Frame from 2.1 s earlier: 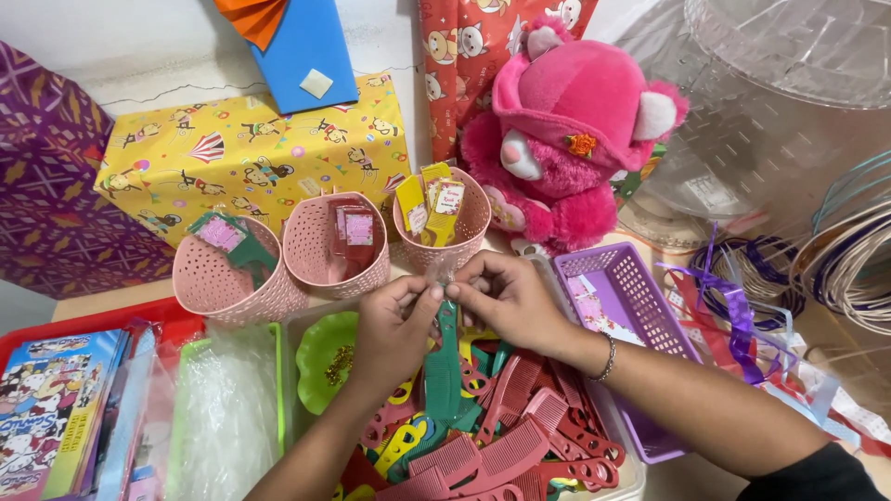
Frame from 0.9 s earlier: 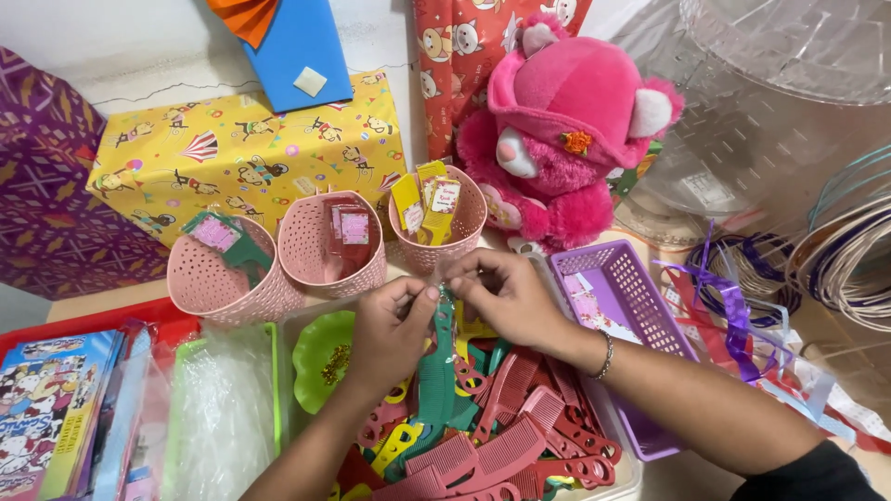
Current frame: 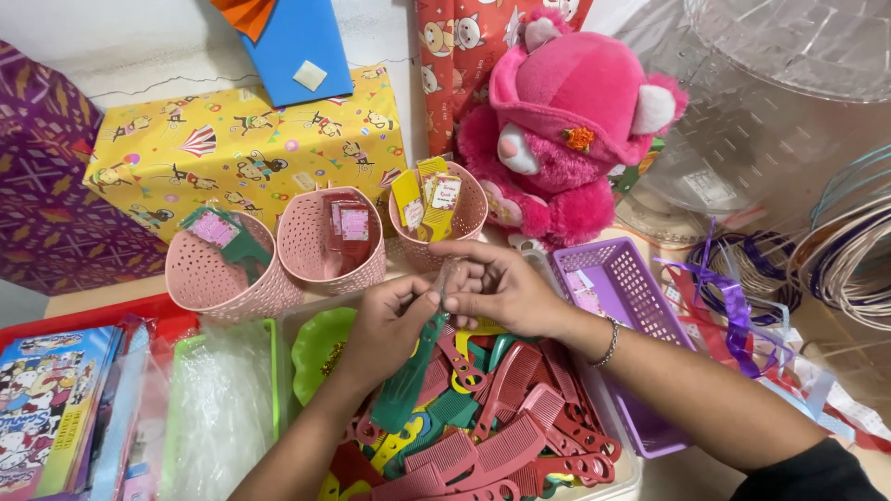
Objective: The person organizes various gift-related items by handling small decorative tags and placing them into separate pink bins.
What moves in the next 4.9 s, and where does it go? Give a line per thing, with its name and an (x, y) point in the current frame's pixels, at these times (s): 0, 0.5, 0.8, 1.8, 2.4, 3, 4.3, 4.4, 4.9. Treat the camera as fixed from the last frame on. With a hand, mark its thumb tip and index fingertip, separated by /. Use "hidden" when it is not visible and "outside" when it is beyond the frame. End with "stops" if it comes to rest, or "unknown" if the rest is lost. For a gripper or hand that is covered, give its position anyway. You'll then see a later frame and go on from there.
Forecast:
green comb in clear sleeve with pink tag: (411, 369) (420, 313) (426, 310) (433, 304) (445, 302) (415, 314) (380, 375) (375, 380) (315, 346)
left hand: (441, 292)/(445, 311) (436, 295)/(439, 282) (447, 299)/(446, 284) (432, 302)/(442, 296) (450, 304)/(458, 285) (448, 302)/(447, 305) (418, 299)/(418, 300) (408, 297)/(412, 300) (311, 269)/(318, 270)
right hand: (445, 306)/(428, 252) (446, 281)/(452, 283) (448, 277)/(459, 288) (456, 298)/(441, 296) (460, 299)/(478, 311) (450, 287)/(451, 313) (413, 281)/(429, 304) (420, 286)/(413, 279) (365, 340)/(370, 333)

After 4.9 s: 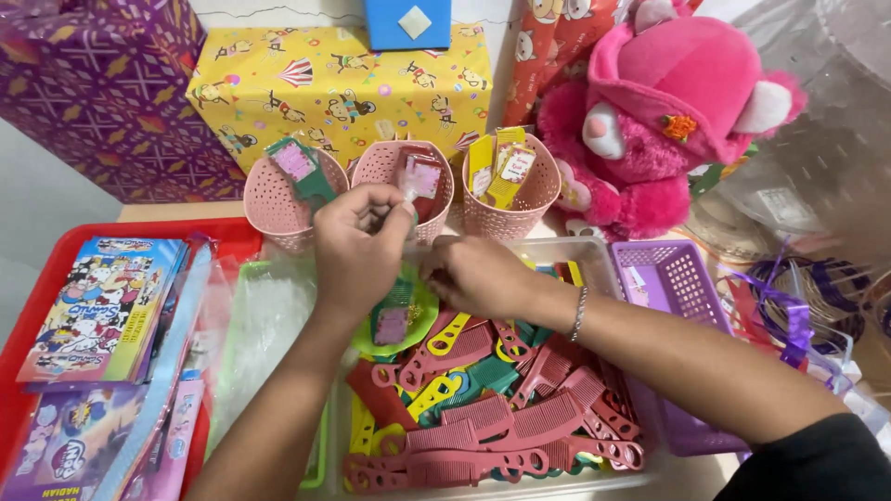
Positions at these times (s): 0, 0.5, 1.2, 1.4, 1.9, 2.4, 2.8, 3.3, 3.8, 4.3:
green comb in clear sleeve with pink tag: (397, 285) (365, 293) (363, 302) (362, 303) (398, 316) (483, 331) (485, 332) (483, 329) (489, 324) (481, 332)
small gold twist tie: hidden hidden hidden (397, 289) (454, 269) (525, 267) (523, 267) (523, 266) (521, 261) (523, 269)
left hand: (405, 212)/(411, 213) (364, 212)/(367, 211) (370, 221)/(376, 220) (371, 221)/(377, 220) (422, 239)/(428, 241) (517, 274)/(523, 276) (520, 271)/(522, 276) (512, 268)/(517, 274) (512, 265)/(515, 267) (520, 272)/(525, 275)
right hand: (430, 293)/(434, 287) (386, 308)/(397, 309) (396, 298)/(392, 293) (395, 297)/(392, 293) (461, 276)/(453, 276) (533, 269)/(528, 263) (531, 271)/(530, 267) (529, 273)/(528, 267) (528, 264)/(520, 258) (524, 275)/(525, 274)

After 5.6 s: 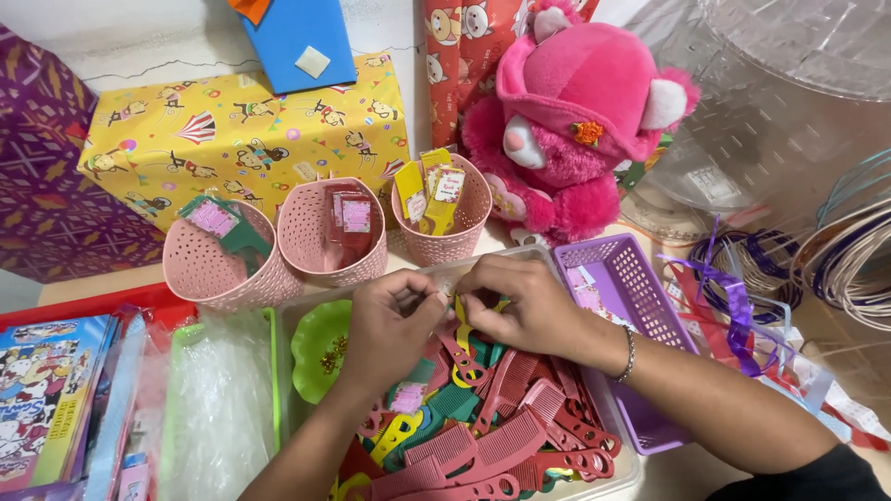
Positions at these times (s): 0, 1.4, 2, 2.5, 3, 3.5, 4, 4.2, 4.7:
green comb in clear sleeve with pink tag: (416, 374) (421, 368) (439, 361) (436, 361) (432, 365) (419, 375) (417, 390) (413, 391) (402, 388)
left hand: (443, 299)/(446, 302) (444, 303)/(452, 307) (454, 296)/(461, 292) (450, 293)/(459, 295) (453, 296)/(468, 308) (453, 292)/(463, 304) (447, 297)/(454, 313) (441, 302)/(420, 263) (441, 294)/(436, 287)

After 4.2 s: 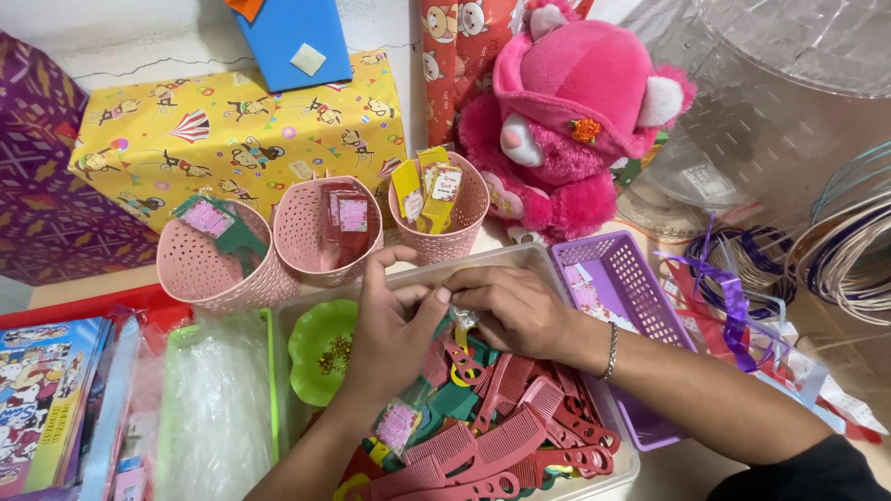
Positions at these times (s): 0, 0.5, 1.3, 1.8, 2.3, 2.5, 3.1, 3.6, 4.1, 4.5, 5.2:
green comb in clear sleeve with pink tag: (414, 390) (402, 386) (416, 385) (431, 374) (433, 377) (432, 379) (424, 383) (420, 386) (431, 381) (430, 385) (425, 376)
left hand: (441, 300)/(420, 262) (441, 293)/(436, 285) (451, 293)/(459, 301) (440, 290)/(446, 311) (443, 290)/(450, 306) (446, 287)/(455, 303) (454, 293)/(457, 314) (449, 295)/(455, 310) (441, 293)/(449, 291) (445, 298)/(445, 295) (444, 297)/(430, 292)
right hand: (467, 303)/(449, 301) (462, 303)/(450, 300) (459, 294)/(459, 292) (457, 296)/(461, 293) (455, 299)/(449, 294) (456, 302)/(449, 296) (457, 303)/(454, 305) (454, 298)/(450, 299) stops

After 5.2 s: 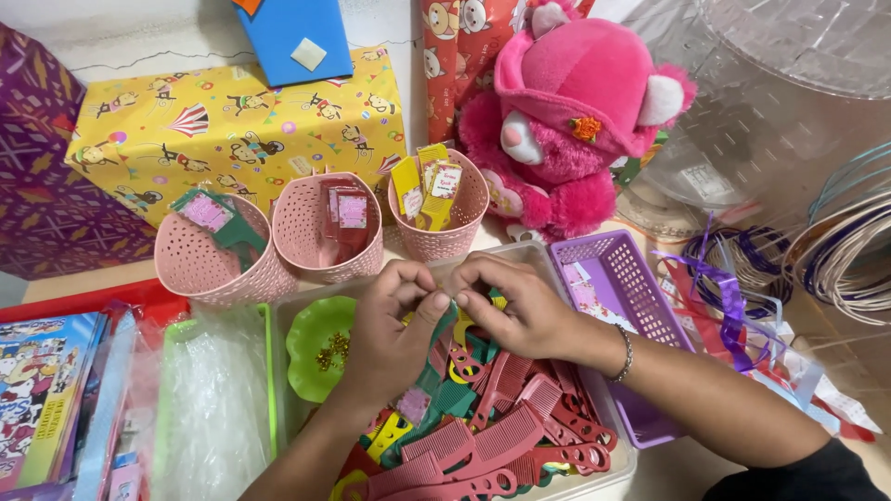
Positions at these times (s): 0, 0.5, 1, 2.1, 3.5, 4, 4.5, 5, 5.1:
green comb in clear sleeve with pink tag: (425, 373) (448, 348) (454, 366) (452, 372) (459, 363) (455, 369) (459, 374) (447, 388) (440, 395)
left hand: (444, 294)/(431, 289) (439, 285)/(445, 295) (444, 288)/(455, 299) (451, 295)/(455, 299) (453, 303)/(457, 306) (450, 297)/(450, 299) (456, 303)/(458, 310) (464, 322)/(458, 330) (466, 325)/(458, 333)
right hand: (454, 292)/(457, 298) (452, 283)/(446, 283) (455, 288)/(452, 287) (465, 284)/(451, 279) (460, 302)/(451, 299) (461, 303)/(458, 301) (455, 304)/(454, 302) (462, 322)/(448, 305) (461, 325)/(453, 314)

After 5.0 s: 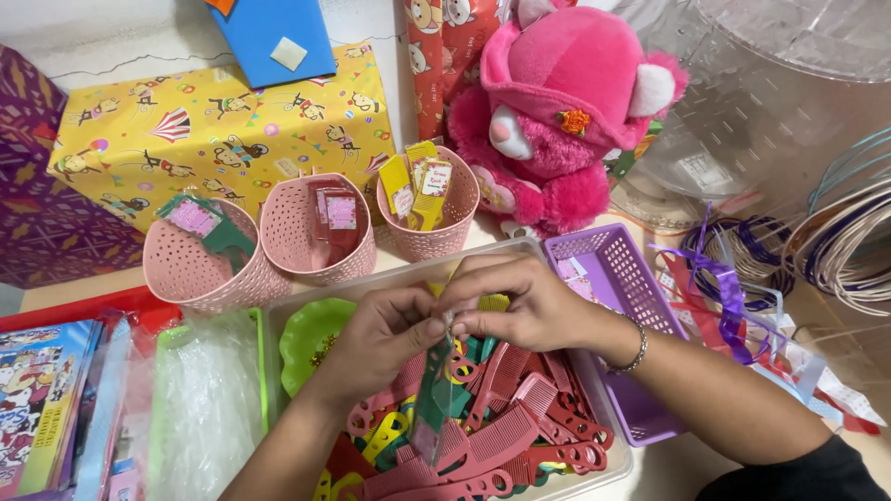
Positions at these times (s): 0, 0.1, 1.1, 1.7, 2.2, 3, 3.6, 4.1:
green comb in clear sleeve with pink tag: (436, 390) (429, 397) (445, 346) (448, 309) (432, 318) (416, 251) (432, 249) (431, 260)
left hand: (453, 322)/(447, 330) (455, 325)/(447, 333) (443, 292)/(444, 277) (445, 322)/(453, 306) (428, 321)/(448, 296) (366, 279)/(373, 241) (450, 334)/(425, 282) (450, 327)/(419, 302)
right hand: (449, 323)/(433, 306) (447, 326)/(439, 315) (449, 287)/(452, 280) (468, 249)/(484, 228) (460, 268)/(452, 250) (446, 281)/(444, 271) (435, 285)/(446, 301) (426, 291)/(437, 298)

